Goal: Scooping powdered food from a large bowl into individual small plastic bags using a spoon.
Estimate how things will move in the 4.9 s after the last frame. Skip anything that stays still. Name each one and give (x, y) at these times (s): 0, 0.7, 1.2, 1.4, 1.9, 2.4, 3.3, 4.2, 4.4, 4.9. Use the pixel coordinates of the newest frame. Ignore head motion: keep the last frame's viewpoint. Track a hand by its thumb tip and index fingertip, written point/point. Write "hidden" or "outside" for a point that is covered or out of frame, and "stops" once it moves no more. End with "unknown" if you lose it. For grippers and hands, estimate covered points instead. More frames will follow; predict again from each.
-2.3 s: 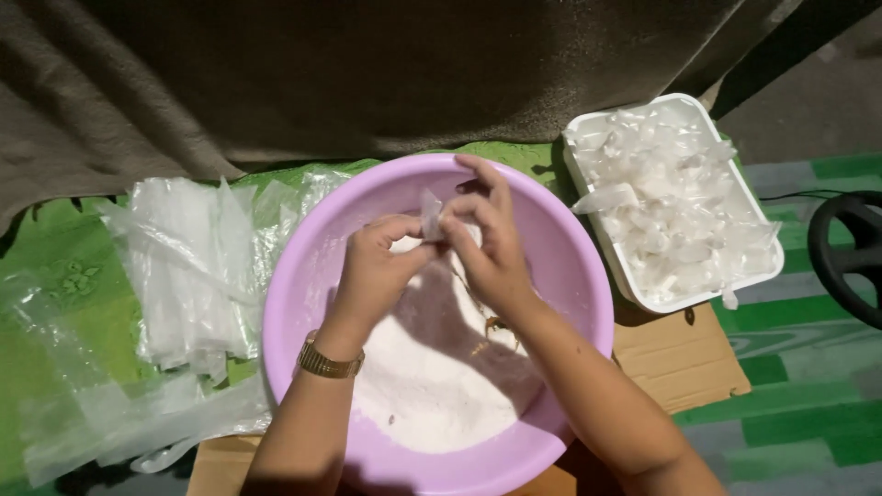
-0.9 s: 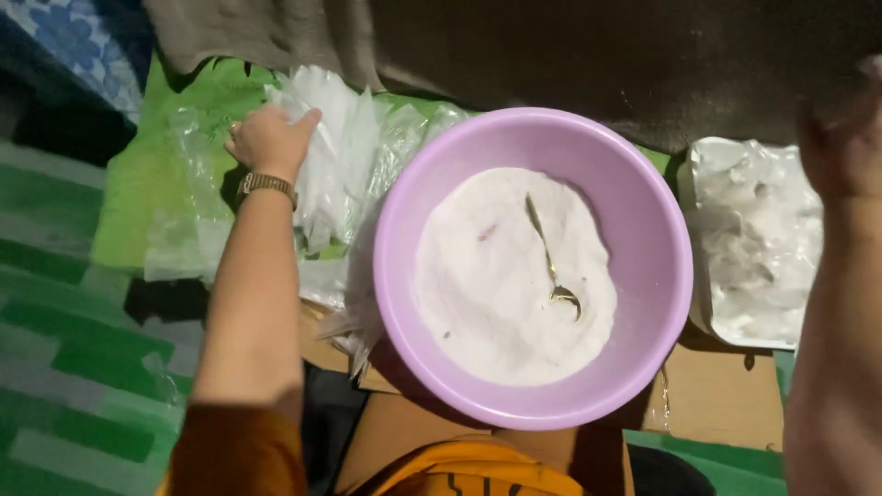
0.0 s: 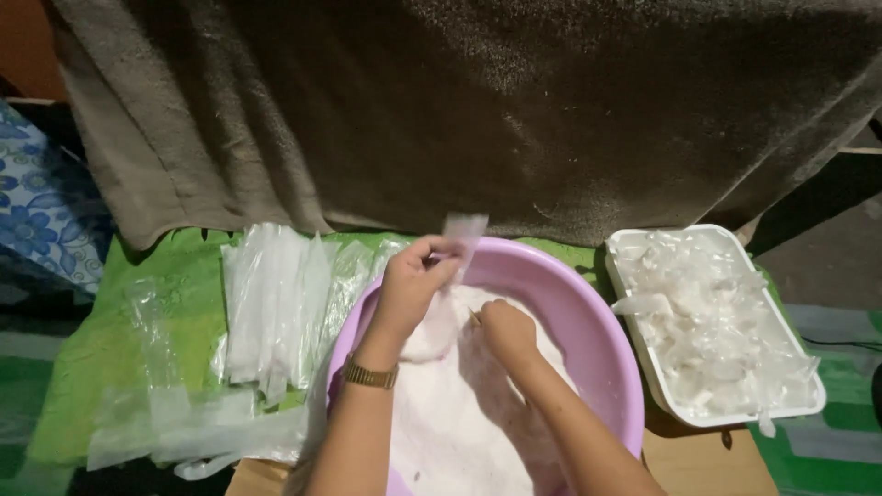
long gold spoon: (475, 321) (476, 350) (558, 286) (595, 265) (602, 261) (599, 260) (505, 367) stops
small clear plastic bag: (448, 276) (432, 284) (450, 296) (463, 304) (469, 308) (484, 315) (452, 304) (496, 286) (487, 293) (473, 296)
left hand: (460, 254)/(460, 245) (451, 261)/(450, 265) (460, 267)/(461, 289) (472, 273)/(469, 307) (483, 282)/(489, 302) (493, 279)/(509, 294) (455, 257)/(458, 252) (489, 311)/(494, 326) (477, 301)/(477, 297) (483, 296)/(485, 284)
right hand: (480, 319)/(487, 323) (474, 294)/(476, 290) (602, 236)/(613, 234) (653, 233)/(658, 232) (655, 230)/(655, 235) (641, 240)/(650, 234) (524, 266)/(522, 251) (543, 261)/(550, 244) (499, 299)/(502, 295) (491, 287)/(484, 290)

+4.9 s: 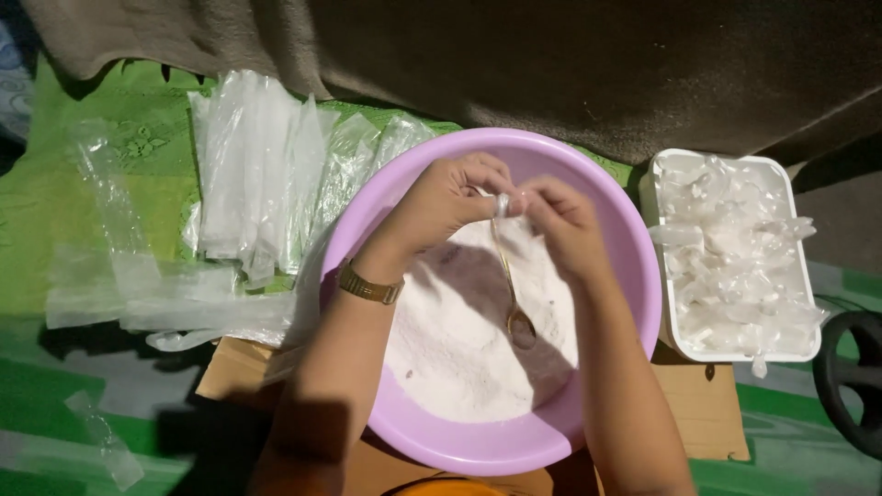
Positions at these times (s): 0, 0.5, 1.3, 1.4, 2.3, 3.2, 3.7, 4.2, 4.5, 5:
long gold spoon: (509, 282) (509, 282) (509, 282) (509, 282) (509, 282) (509, 282) (509, 282) (510, 286) (507, 290) (526, 244)
small clear plastic bag: (503, 205) (503, 186) (527, 172) (522, 175) (512, 193) (781, 196) hidden hidden hidden hidden
left hand: (518, 207)/(522, 194) (515, 178)/(524, 177) (531, 190)/(533, 155) (531, 191)/(531, 151) (501, 195)/(501, 144) (514, 193)/(516, 135) (510, 185)/(510, 141) (394, 107)/(394, 82) (150, 142)/(137, 125) (127, 214)/(110, 229)
right hand: (520, 198)/(512, 200) (497, 198)/(519, 185) (536, 190)/(539, 190) (529, 188)/(532, 186) (517, 202)/(522, 192) (772, 193)/(795, 197) (588, 182)/(592, 177) (500, 232)/(502, 235) (500, 230)/(507, 237) (517, 207)/(517, 217)

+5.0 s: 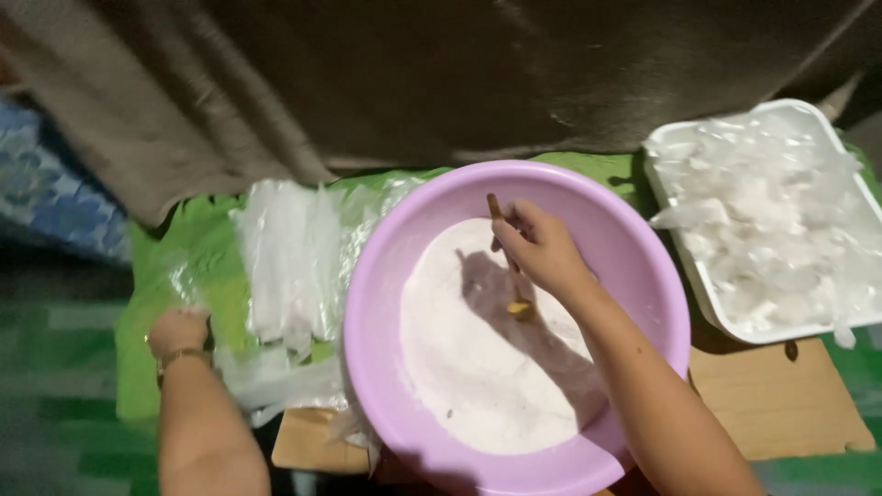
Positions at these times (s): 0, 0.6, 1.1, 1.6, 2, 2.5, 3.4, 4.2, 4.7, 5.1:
long gold spoon: (509, 259) (527, 214) (529, 221) (538, 252) (548, 277) (524, 276) hidden (511, 257) (488, 263) (566, 189)
small clear plastic bag: (186, 296) (171, 280) (409, 194) (482, 161) (517, 204) (484, 219) (502, 269) (420, 199) (430, 224) (435, 236)
left hand: (201, 309)/(192, 324) (163, 248)/(160, 237) (423, 134)/(423, 103) (520, 200)/(502, 209) (531, 238)/(540, 210) (497, 188)/(494, 189) (454, 187)/(499, 211) (412, 156)/(420, 158) (442, 171)/(449, 202) (465, 191)/(456, 218)
right hand: (496, 226)/(499, 235) (561, 178)/(551, 184) (573, 179)/(561, 188) (564, 168)/(547, 181) (527, 194)/(543, 205) (521, 198)/(518, 205) (528, 203)/(531, 188) (522, 195)/(510, 202) (513, 193)/(497, 211) (665, 135)/(624, 145)

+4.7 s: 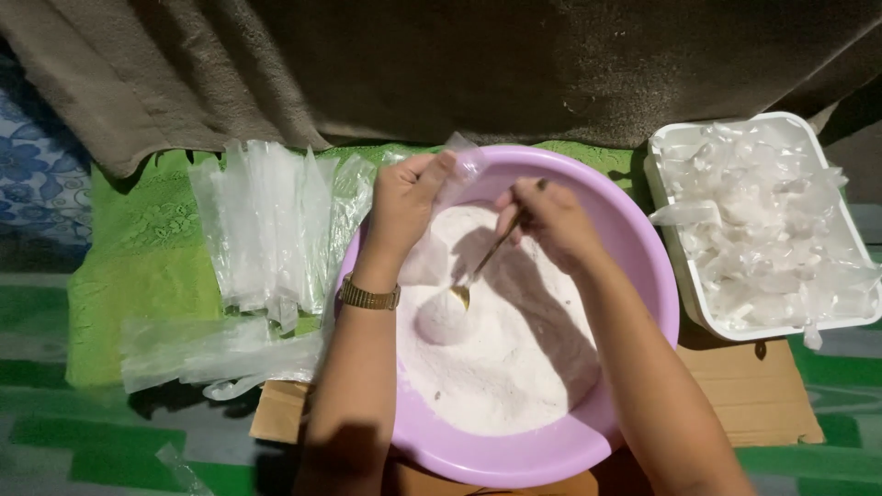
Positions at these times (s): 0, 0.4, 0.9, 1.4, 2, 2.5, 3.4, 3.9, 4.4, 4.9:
long gold spoon: (492, 252) (586, 181) (616, 170) (575, 195) (593, 207) (524, 274) stops
small clear plastic bag: (441, 207) (448, 221) (457, 226) (468, 220) (463, 215) (475, 205) (512, 219) (485, 231) (491, 202) (524, 192)
left hand: (451, 152)/(455, 185) (475, 174)/(461, 202) (486, 182)/(476, 210) (485, 164)/(511, 176) (465, 168)/(472, 167) (480, 188)/(486, 185) (494, 228)/(500, 217) (507, 222)/(499, 217) (511, 189)/(513, 188) (520, 192)/(526, 192)
right hand: (518, 181)/(500, 198) (684, 133)/(639, 140) (732, 132)/(682, 137) (668, 189)/(630, 170) (695, 164)/(669, 158) (539, 200)/(533, 176) (516, 230)/(515, 217) (485, 235)/(477, 218) (502, 213)/(512, 197) (518, 205)/(525, 208)

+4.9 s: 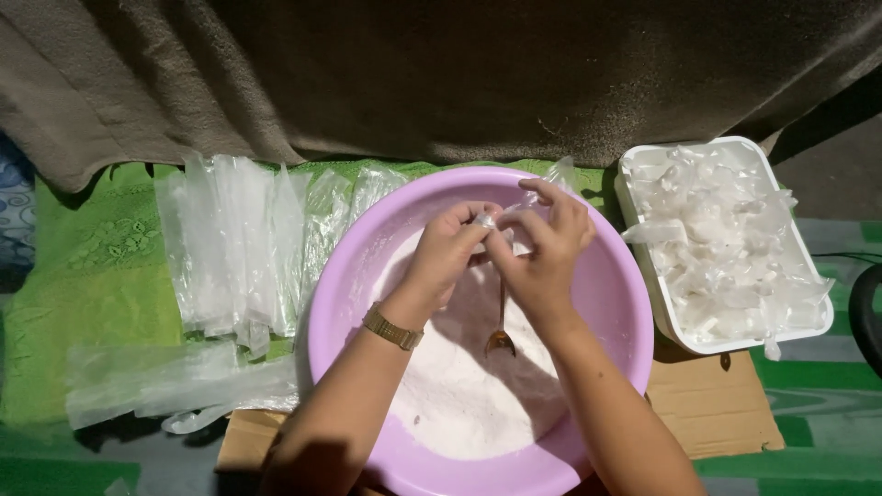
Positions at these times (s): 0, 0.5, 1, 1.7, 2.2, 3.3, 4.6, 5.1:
long gold spoon: (502, 300) (502, 300) (502, 300) (502, 300) (502, 300) (502, 300) (490, 269) (497, 272)
small clear plastic bag: (503, 214) (488, 192) (473, 199) (464, 219) (472, 229) hidden hidden hidden
small clear plastic bag: (152, 369) (152, 369) (152, 369) (152, 369) (152, 369) hidden (129, 370) (126, 312)
left hand: (499, 213)/(505, 213) (496, 213)/(499, 223) (489, 219)/(464, 207) (514, 246)/(503, 219) (520, 251)/(508, 236) (491, 227)/(488, 205) (73, 372)/(39, 400) (85, 288)/(80, 305)
right hand: (497, 227)/(504, 230) (496, 216)/(501, 211) (492, 220)/(498, 217) (494, 233)/(500, 229) (507, 227)/(508, 227) (587, 187)/(584, 187) (481, 223)/(494, 226) (494, 223)/(498, 220)

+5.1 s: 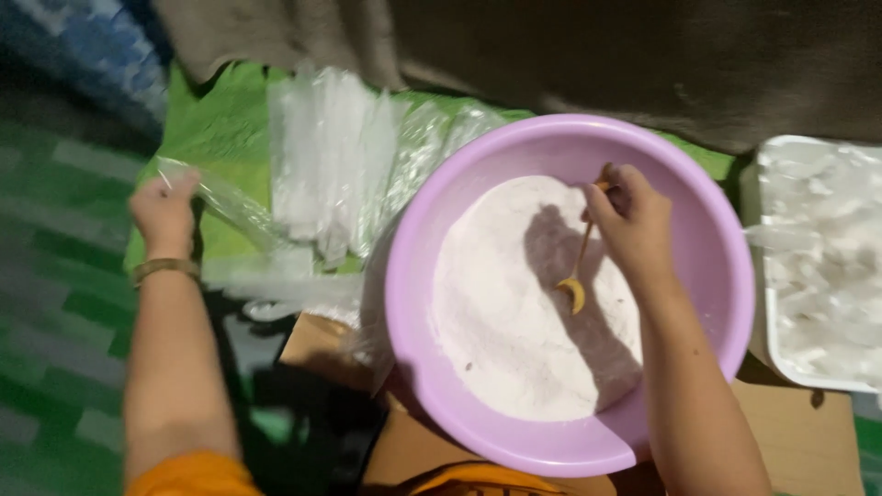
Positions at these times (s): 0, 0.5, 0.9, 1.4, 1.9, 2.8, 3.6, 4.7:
long gold spoon: (586, 241) (604, 225) (572, 243) (619, 237) (769, 188) (798, 189) (822, 193) (752, 194)
small clear plastic bag: (227, 204) (614, 104) (728, 207) (682, 194) (587, 228) (558, 235) (593, 230) (545, 242)
left hand: (196, 176)/(190, 190) (560, 92)/(532, 114) (661, 174)/(662, 176) (638, 188)/(643, 179) (590, 220)/(597, 223) (578, 209)/(580, 185) (570, 192)/(578, 164) (569, 244)/(554, 250)
right hand: (591, 191)/(597, 188) (640, 169)/(613, 183) (583, 180)/(573, 178) (655, 163)/(633, 178) outside/(841, 166) outside/(872, 172) outside outside/(870, 173)

